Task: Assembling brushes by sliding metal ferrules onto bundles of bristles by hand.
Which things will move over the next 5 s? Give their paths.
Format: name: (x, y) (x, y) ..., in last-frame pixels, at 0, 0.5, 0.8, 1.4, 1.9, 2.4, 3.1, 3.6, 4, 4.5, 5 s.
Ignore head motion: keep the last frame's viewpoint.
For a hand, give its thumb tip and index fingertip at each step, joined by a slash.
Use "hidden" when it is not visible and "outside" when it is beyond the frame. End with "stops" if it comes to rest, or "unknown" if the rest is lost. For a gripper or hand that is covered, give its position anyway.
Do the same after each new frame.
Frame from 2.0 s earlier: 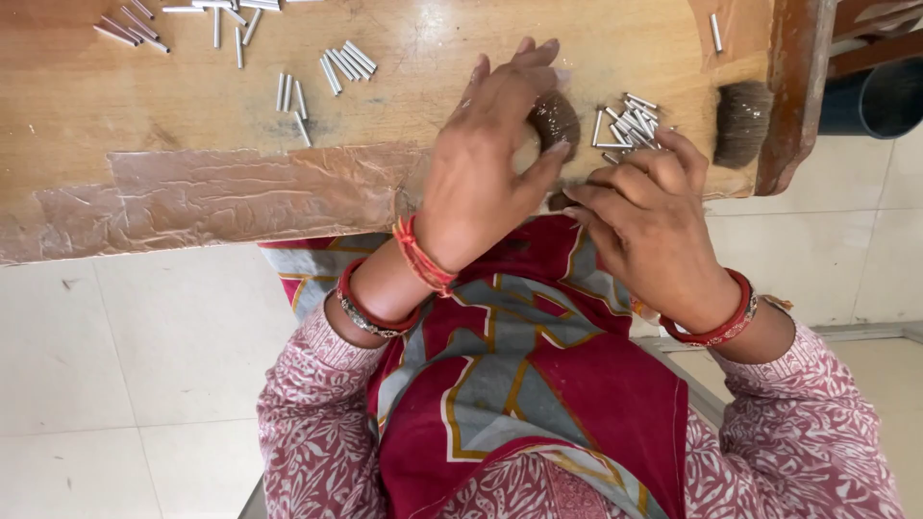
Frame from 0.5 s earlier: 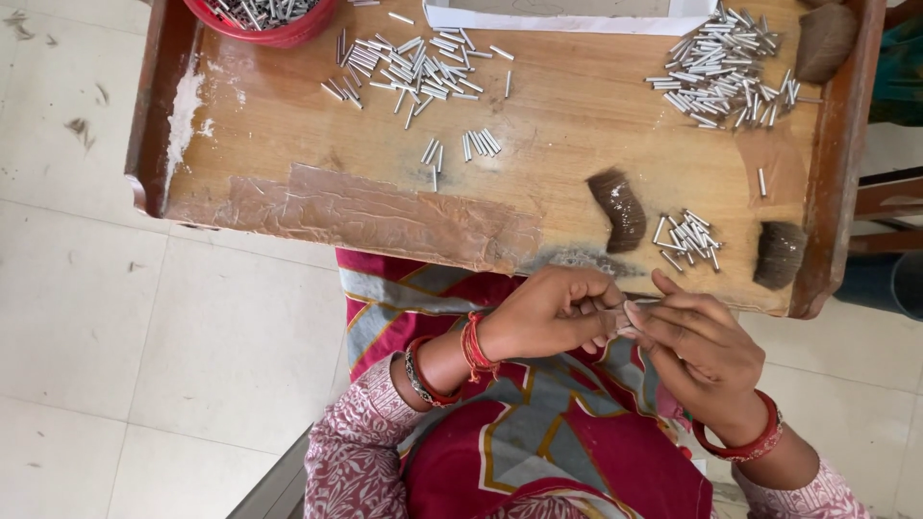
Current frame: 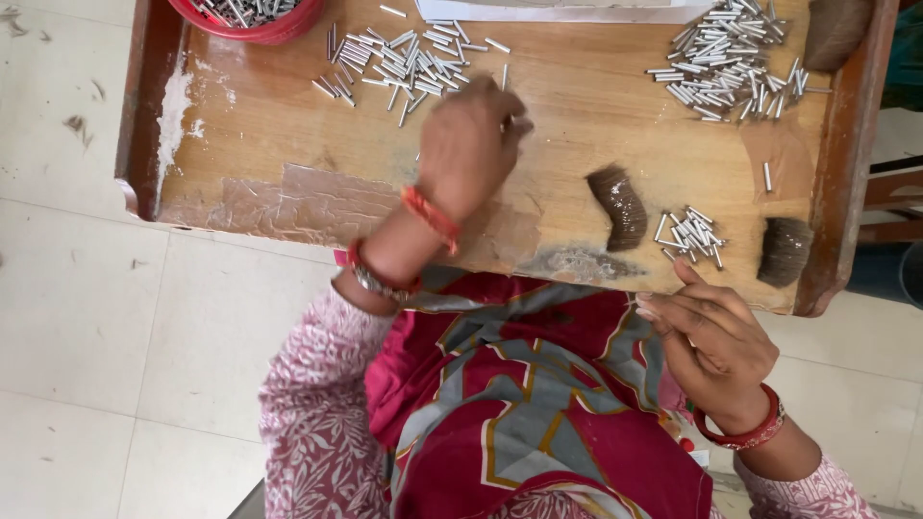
silver metal ferrule: (505, 78) (622, 212) (628, 303) (634, 315) (630, 297) (637, 304) (642, 310) (638, 314) hidden hidden hidden
left hand: (526, 128)/(518, 121) (605, 221)/(628, 190) (605, 293)/(610, 282) (610, 304)/(614, 295) (609, 291)/(607, 280) (611, 306)/(606, 292) (615, 310)/(610, 298) (614, 308)/(610, 300) (611, 226)/(618, 194) (618, 240)/(635, 205) (622, 253)/(656, 201)
right hand: (655, 309)/(646, 292) (660, 311)/(645, 294) (650, 314)/(649, 305) (642, 323)/(646, 311) (645, 304)/(641, 288) (630, 319)/(654, 274) (650, 323)/(647, 299) (646, 326)/(639, 306) (705, 274)/(705, 260) (671, 291)/(630, 274) (633, 288)/(637, 280)

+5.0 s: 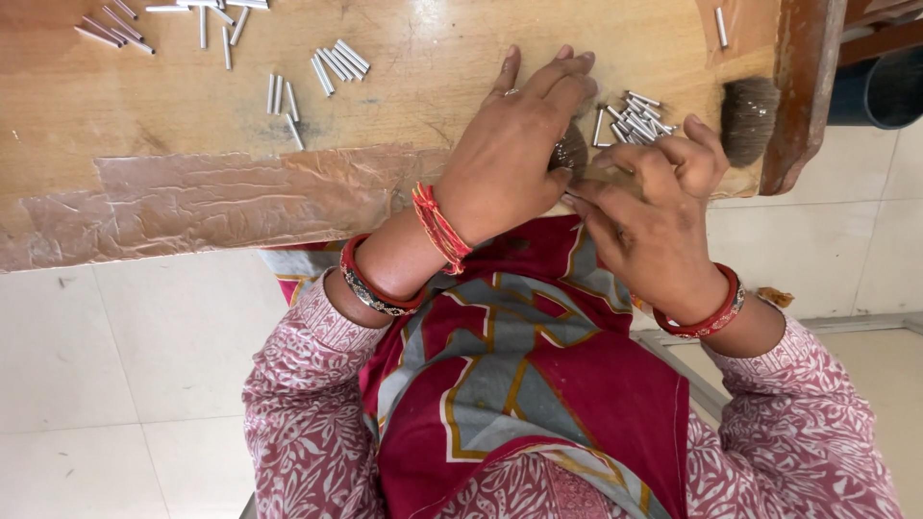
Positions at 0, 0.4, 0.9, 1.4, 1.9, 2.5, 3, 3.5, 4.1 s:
silver metal ferrule: (270, 94) (270, 94) (270, 94) (270, 94) (270, 94) (403, 153) (518, 204) (577, 246) (562, 233)
small tuft of brown bristles: hidden (564, 200) (546, 206) (559, 229) (555, 239) hidden hidden (588, 247) (569, 227)
left hand: (557, 164)/(586, 89) (561, 151)/(584, 73) (497, 187)/(486, 149) (541, 231)/(539, 221) (549, 239)/(550, 245) (260, 85)/(242, 74) (514, 200)/(522, 168) (558, 230)/(555, 218) (547, 221)/(540, 207)
right hand: (577, 204)/(578, 194) (587, 215)/(577, 206) (577, 225)/(559, 201) (574, 242)/(570, 228) (582, 244)/(566, 224) (580, 222)/(565, 210) (594, 214)/(583, 200) (597, 243)/(600, 234) (580, 240)/(572, 221)

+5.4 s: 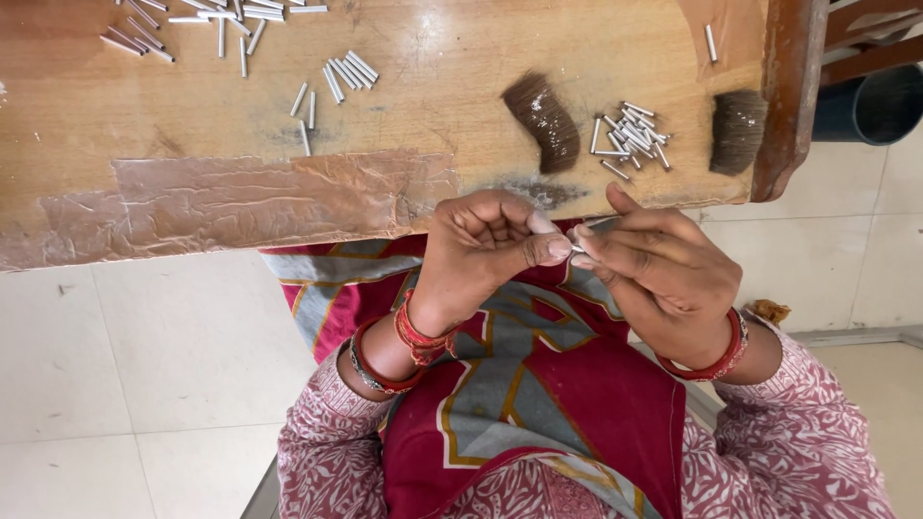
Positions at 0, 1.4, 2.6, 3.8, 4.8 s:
silver metal ferrule: (298, 98) (298, 98) (298, 98) (298, 98) (569, 249)
small tuft of brown bristles: hidden (564, 200) (557, 223) hidden (579, 251)
left hand: (554, 243)/(546, 232) (552, 174)/(575, 96) (527, 220)/(517, 201) (384, 137)/(385, 131) (552, 231)/(548, 222)
right hand: (590, 254)/(583, 230) (582, 209)/(579, 204) (572, 236)/(570, 218) (598, 238)/(579, 224) (592, 251)/(590, 241)

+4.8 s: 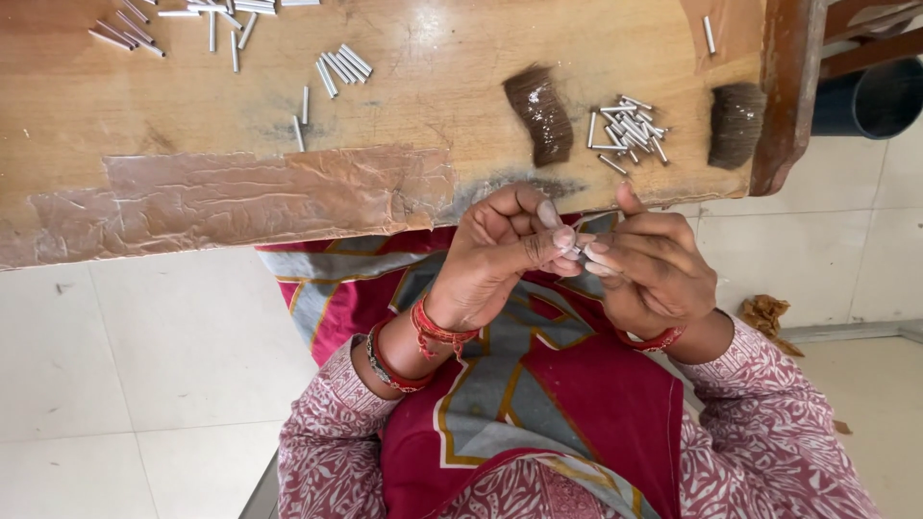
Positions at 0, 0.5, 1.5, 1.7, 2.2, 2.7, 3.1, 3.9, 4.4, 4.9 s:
small tuft of brown bristles: hidden hidden hidden hidden hidden hidden hidden (554, 198) (553, 199) (557, 227)
left hand: (554, 234)/(550, 225) (546, 233)/(544, 222) (552, 237)/(543, 220) (550, 237)/(544, 226) (551, 246)/(543, 241) (533, 142)/(546, 97) (543, 161)/(559, 107) (541, 155)/(562, 76) (500, 159)/(479, 116) (547, 238)/(539, 219)
right hand: (595, 253)/(593, 244) (583, 255)/(582, 237) (584, 243)/(575, 219) (590, 247)/(581, 222) (589, 254)/(575, 233) (617, 204)/(575, 194) (609, 202)/(571, 197) (582, 211)/(571, 203) (583, 215)/(566, 200) (570, 239)/(569, 217)

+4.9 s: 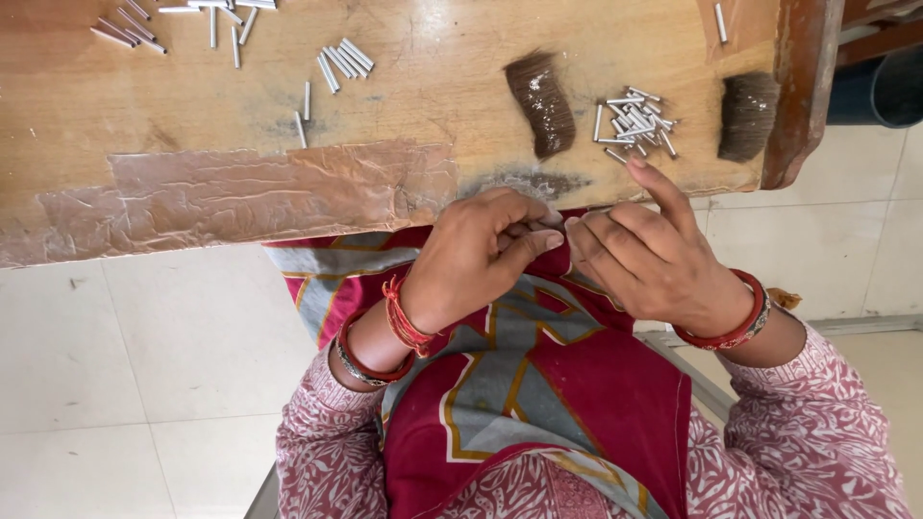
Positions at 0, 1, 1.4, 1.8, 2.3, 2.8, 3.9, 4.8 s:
silver metal ferrule: (307, 99) (307, 99) (435, 172) (569, 248) (571, 254) (566, 226) (572, 243) hidden
small tuft of brown bristles: (564, 228) hidden hidden (580, 250) (578, 251) (569, 218) hidden hidden
left hand: (554, 239)/(545, 220) (472, 181)/(472, 171) (344, 105)/(333, 88) (553, 231)/(554, 217) (551, 235)/(550, 226) (547, 219)/(539, 203) (555, 237)/(550, 228) (536, 134)/(552, 99)
right hand: (577, 240)/(576, 218) (591, 243)/(574, 235) (597, 238)/(578, 227) (595, 244)/(592, 234) (584, 249)/(590, 236) (584, 227)/(579, 211) (590, 245)/(580, 223) (610, 198)/(574, 193)

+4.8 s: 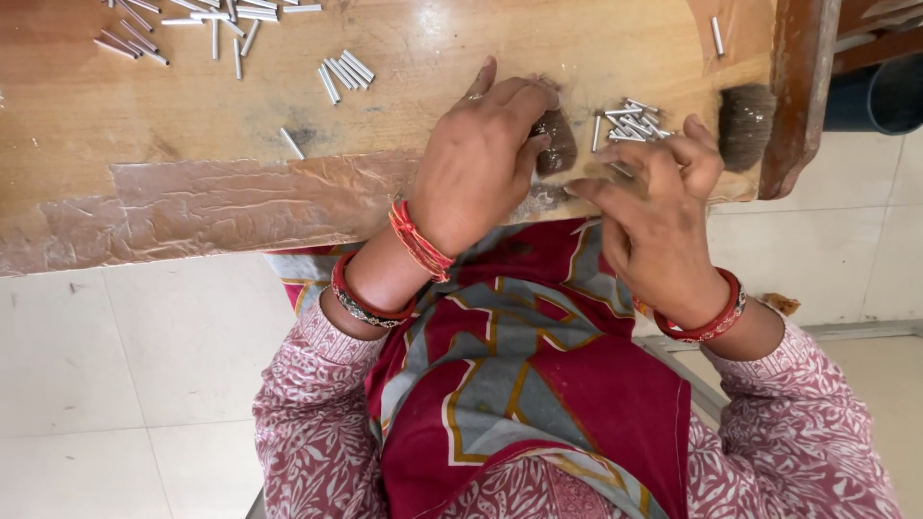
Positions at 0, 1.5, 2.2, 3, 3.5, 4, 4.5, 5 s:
silver metal ferrule: (291, 143) (291, 143) (291, 143) (291, 143) (426, 193) (570, 247) (569, 249) (567, 226)
small tuft of brown bristles: hidden (553, 199) (561, 228) hidden hidden (584, 248) (577, 247) (570, 217)
left hand: (536, 139)/(553, 103) (519, 160)/(502, 117) (551, 232)/(544, 229) (492, 199)/(484, 184) (347, 136)/(338, 121) (552, 229)/(552, 217) (550, 233)/(552, 218) (549, 223)/(544, 207)
right hand: (611, 202)/(575, 197) (581, 211)/(566, 199) (579, 242)/(574, 225) (597, 236)/(583, 228) (590, 227)/(581, 212) (596, 243)/(599, 235) (585, 247)/(589, 233) (587, 227)/(579, 206)

